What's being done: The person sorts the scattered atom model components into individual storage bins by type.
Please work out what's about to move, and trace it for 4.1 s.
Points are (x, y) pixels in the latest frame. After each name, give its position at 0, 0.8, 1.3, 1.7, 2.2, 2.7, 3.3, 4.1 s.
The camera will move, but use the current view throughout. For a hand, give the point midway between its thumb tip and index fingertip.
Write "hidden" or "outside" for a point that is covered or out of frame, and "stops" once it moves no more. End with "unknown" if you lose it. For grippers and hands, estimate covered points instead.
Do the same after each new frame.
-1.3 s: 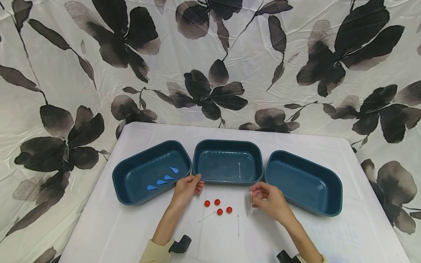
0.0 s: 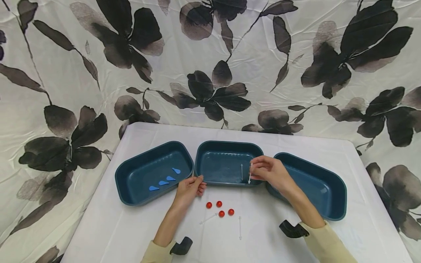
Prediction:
white connector stick: (250, 174) (244, 165) (239, 165) (236, 167) stops
right hand: (244, 166) (239, 158) (234, 158) (231, 160) (229, 162) (229, 163) (232, 163) (238, 167)

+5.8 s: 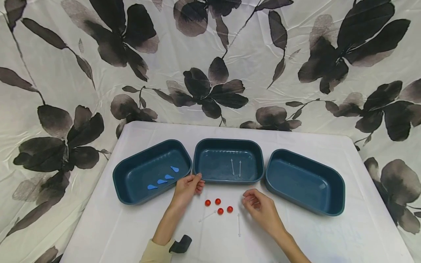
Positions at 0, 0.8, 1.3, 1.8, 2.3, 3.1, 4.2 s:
white connector stick: (239, 225) (239, 225) (239, 221) (240, 217) (242, 212) (241, 197) (239, 171)
right hand: (238, 198) (232, 215) (234, 215) (235, 213) (236, 205) (234, 189) (232, 162)

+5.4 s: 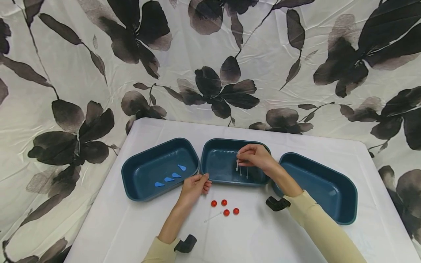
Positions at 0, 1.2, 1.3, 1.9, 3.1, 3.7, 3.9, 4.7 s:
white connector stick: (237, 162) (232, 169) stops
right hand: (232, 155) (225, 162) (225, 163) (228, 162) (233, 166) (227, 177) (225, 182) (214, 205)

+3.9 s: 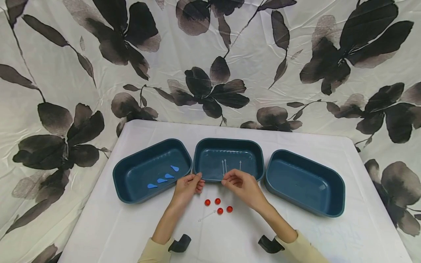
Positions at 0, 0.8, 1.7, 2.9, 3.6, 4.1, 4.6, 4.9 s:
white connector stick: (208, 216) (208, 216) hidden hidden hidden (207, 211) (212, 204) (215, 198)
right hand: (217, 181) (206, 204) (198, 219) (196, 214) (197, 219) (199, 209) (204, 198) (207, 190)

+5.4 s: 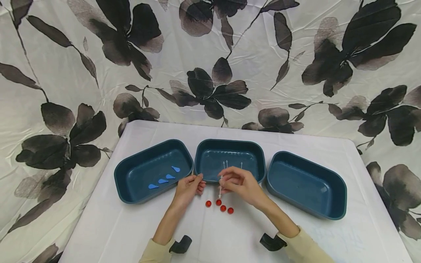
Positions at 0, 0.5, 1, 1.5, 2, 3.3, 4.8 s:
white connector stick: (220, 187) (227, 174) (232, 164) (236, 160) (237, 162) (234, 166) (234, 166)
right hand: (215, 179) (222, 167) (227, 156) (231, 152) (231, 154) (230, 158) (251, 159)

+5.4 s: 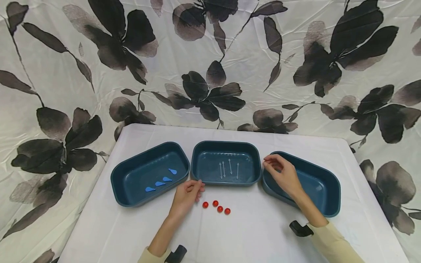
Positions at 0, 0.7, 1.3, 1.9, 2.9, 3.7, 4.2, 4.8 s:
red atom ball: (205, 205) (205, 205) (205, 205) (206, 205) (206, 204) (209, 193) (215, 188) (225, 179)
left hand: (197, 182) (197, 191) (198, 199) (203, 204) (203, 203) (207, 193) (211, 188) (221, 179)
right hand: (257, 161) (278, 162) (294, 165) (311, 168) (327, 171) stops

